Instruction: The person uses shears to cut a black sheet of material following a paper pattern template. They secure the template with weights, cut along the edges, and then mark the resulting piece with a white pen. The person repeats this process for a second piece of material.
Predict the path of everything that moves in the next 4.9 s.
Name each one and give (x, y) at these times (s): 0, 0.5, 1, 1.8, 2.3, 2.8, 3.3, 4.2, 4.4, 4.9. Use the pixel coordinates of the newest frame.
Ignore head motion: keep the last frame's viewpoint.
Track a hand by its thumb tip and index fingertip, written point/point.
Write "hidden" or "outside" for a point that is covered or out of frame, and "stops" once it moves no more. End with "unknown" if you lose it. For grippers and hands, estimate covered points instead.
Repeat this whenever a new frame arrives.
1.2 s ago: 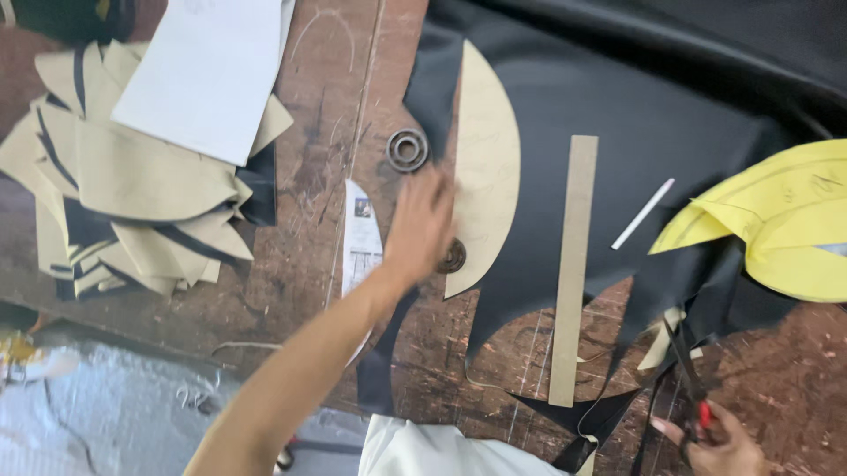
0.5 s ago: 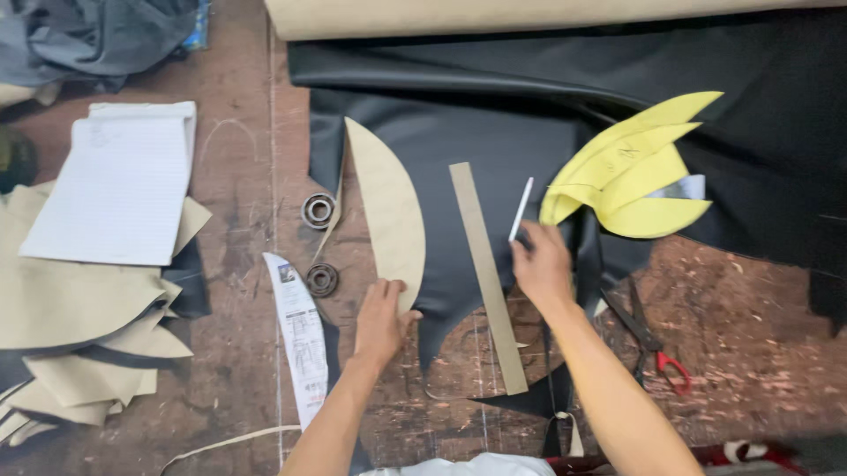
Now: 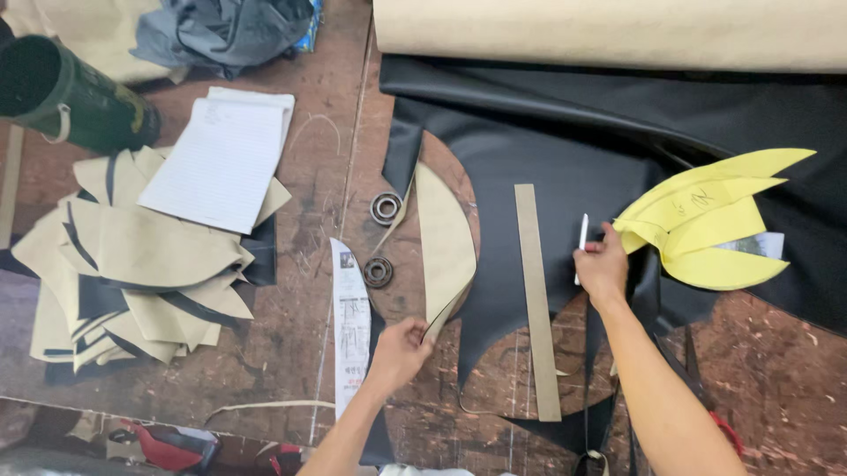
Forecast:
white marking pen: (581, 247) (556, 335) (531, 361) (493, 349) (508, 342) (497, 338) (455, 367) (466, 361) (462, 365) (466, 345)
curved beige-and-black cut piece: (446, 245) (430, 329) (448, 258) (433, 257) (385, 275) (375, 272) (385, 262) stops
curved black cut piece: hidden hidden hidden hidden (435, 283) (434, 265) (436, 284) stops
left hand: (430, 338)/(427, 332) (428, 274)/(423, 265) (480, 337)/(456, 316) (442, 326)/(439, 324) (354, 339)/(357, 329) (453, 374)/(431, 308) (437, 395)/(425, 322) (439, 398)/(425, 324) (437, 400)/(423, 322) (435, 399)/(420, 317)
right hand: (580, 255)/(605, 225) (554, 341)/(560, 317) (533, 357)/(532, 332) (494, 345)/(485, 329) (483, 334)/(482, 333) (473, 336)/(464, 333) (432, 367)/(427, 356) (445, 358)/(439, 351) (439, 364)/(437, 358) (439, 340)/(440, 336)

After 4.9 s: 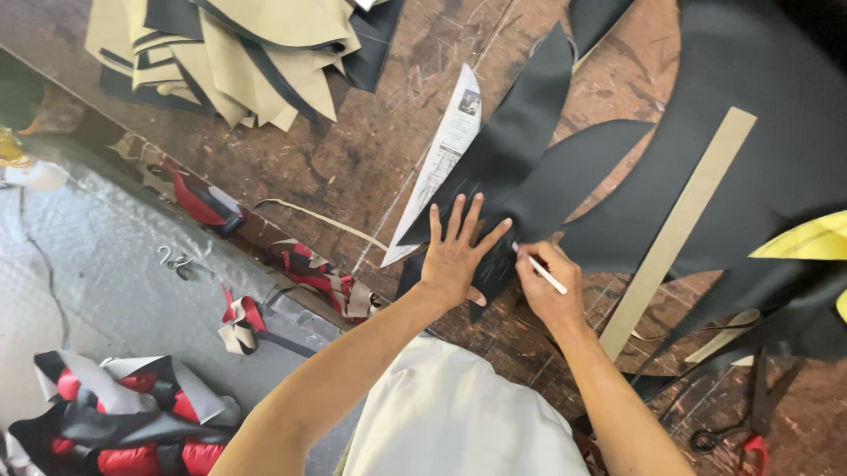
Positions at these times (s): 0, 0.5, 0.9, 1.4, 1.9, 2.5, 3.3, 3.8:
white marking pen: (540, 268) (545, 265) (596, 311) (607, 321) (600, 327) (536, 279) (570, 376) outside
curved beige-and-black cut piece: (510, 136) (510, 136) (502, 138) (556, 148) (551, 158) outside outside hidden
white printed paper template: (441, 159) (441, 159) (441, 159) (441, 159) (441, 159) (441, 159) (469, 161) (456, 184)
left hand: (479, 303)/(506, 217) (478, 303)/(503, 215) (474, 196)/(452, 154) (526, 221)/(545, 184) (533, 227)/(537, 179) outside (459, 220)/(446, 163) (454, 217)/(437, 208)
right hand: (519, 251)/(521, 247) (524, 253)/(528, 249) (571, 294)/(568, 291) (582, 303)/(577, 299) (576, 308)/(572, 304) (512, 256)/(505, 252) (558, 343)/(552, 332) outside

